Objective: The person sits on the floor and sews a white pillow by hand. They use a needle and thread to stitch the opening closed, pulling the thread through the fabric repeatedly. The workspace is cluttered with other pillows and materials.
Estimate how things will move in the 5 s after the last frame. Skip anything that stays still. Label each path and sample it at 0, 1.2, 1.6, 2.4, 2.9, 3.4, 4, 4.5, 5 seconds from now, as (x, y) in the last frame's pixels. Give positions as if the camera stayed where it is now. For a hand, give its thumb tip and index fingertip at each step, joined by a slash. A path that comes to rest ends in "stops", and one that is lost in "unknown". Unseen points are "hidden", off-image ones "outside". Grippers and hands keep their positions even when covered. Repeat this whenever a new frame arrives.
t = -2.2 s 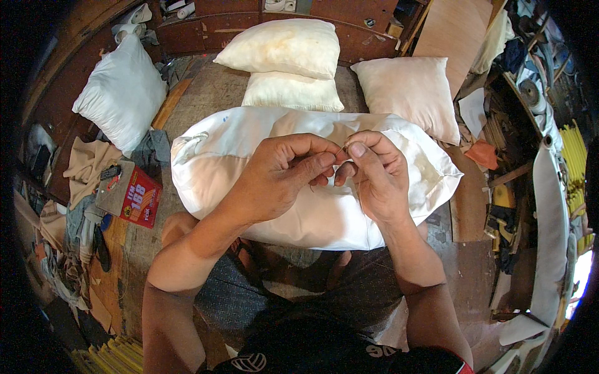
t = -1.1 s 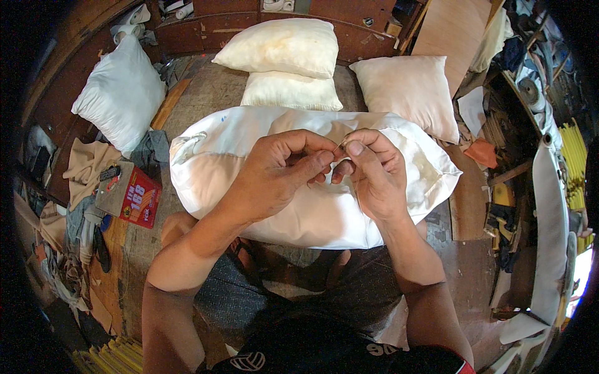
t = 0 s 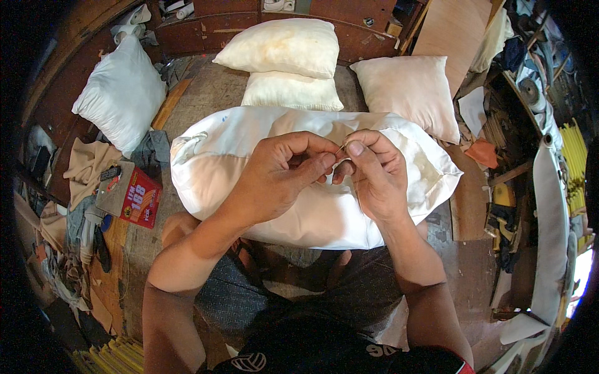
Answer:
sewing needle with white thread: (343, 152) (341, 152) (341, 151) (329, 147) (328, 149) (340, 154) stops
left hand: (333, 160)/(341, 157) (328, 158)/(336, 155) (329, 158)/(333, 155) (327, 150)/(325, 152) (324, 150)/(325, 156) (335, 160)/(335, 160) (336, 161)/(338, 160) (338, 163)/(340, 160) (339, 165)/(339, 162)
right hand: (358, 146)/(345, 143) (355, 147)/(341, 139) (357, 144)/(345, 137) (339, 156)/(332, 147) (338, 161)/(337, 150) (352, 149)/(345, 142) (356, 147)/(346, 144) stops

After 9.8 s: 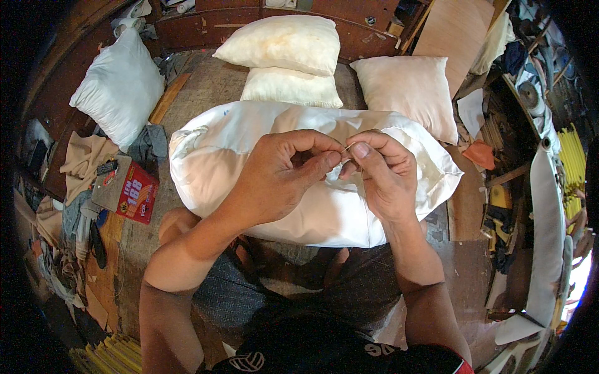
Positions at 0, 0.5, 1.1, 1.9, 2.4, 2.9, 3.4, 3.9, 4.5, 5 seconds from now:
sewing needle with white thread: (345, 150) (346, 150) (345, 148) (345, 149) (344, 150) (348, 149) (345, 151) (342, 149) (346, 152) (357, 139)
left hand: (337, 160)/(341, 158) (338, 160)/(340, 157) (338, 156)/(341, 155) (337, 157)/(339, 156) (336, 156)/(335, 150) (341, 154)/(342, 149) (336, 148)/(337, 152) (335, 141)/(334, 146) (339, 161)/(341, 144) (319, 144)/(330, 136)
right hand: (360, 148)/(349, 142) (360, 148)/(348, 141) (360, 147)/(347, 137) (356, 151)/(347, 138) (354, 153)/(349, 140) (349, 159)/(352, 141) (347, 161)/(356, 145) (349, 161)/(356, 139) (358, 152)/(364, 134) (364, 146)/(367, 127)

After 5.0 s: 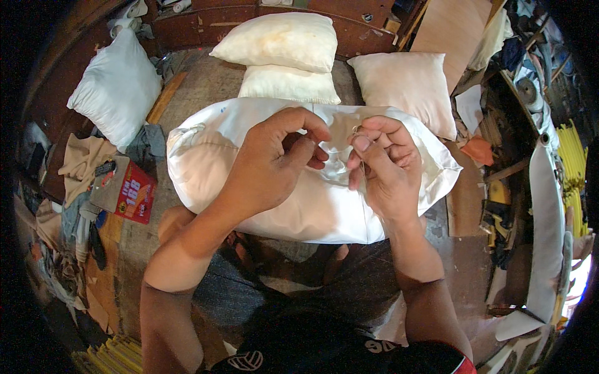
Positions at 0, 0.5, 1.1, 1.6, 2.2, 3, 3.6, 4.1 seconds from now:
sewing needle with white thread: (356, 134) (343, 145) (344, 137) (344, 143) (343, 145) (344, 146) (346, 144) (339, 147)
left hand: (317, 140)/(328, 131) (335, 144)/(334, 145) (332, 138)/(334, 139) (336, 145)/(335, 143) (323, 136)/(328, 136) (329, 150)/(332, 147) (333, 150)/(334, 149) (325, 150)/(332, 152)
right hand: (363, 141)/(365, 122) (350, 155)/(353, 143) (362, 144)/(363, 135) (355, 149)/(361, 139) (351, 152)/(354, 137) (352, 153)/(344, 138) (353, 152)/(353, 147) (351, 158)/(351, 143)

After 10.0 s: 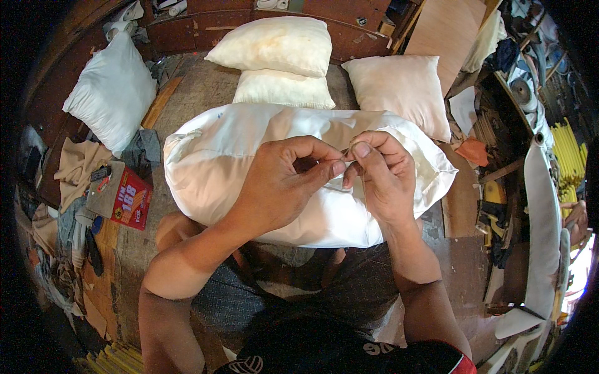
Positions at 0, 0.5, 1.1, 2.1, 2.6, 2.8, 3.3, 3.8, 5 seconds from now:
sewing needle with white thread: (346, 157) (345, 156) (338, 147) (348, 155) stops
left hand: (341, 169)/(336, 165) (337, 166)/(337, 162) (332, 155)/(332, 151) (338, 165)/(339, 159) stops
right hand: (363, 146)/(353, 142) (363, 146)/(353, 141) (347, 156)/(350, 149) (365, 146)/(353, 142) stops

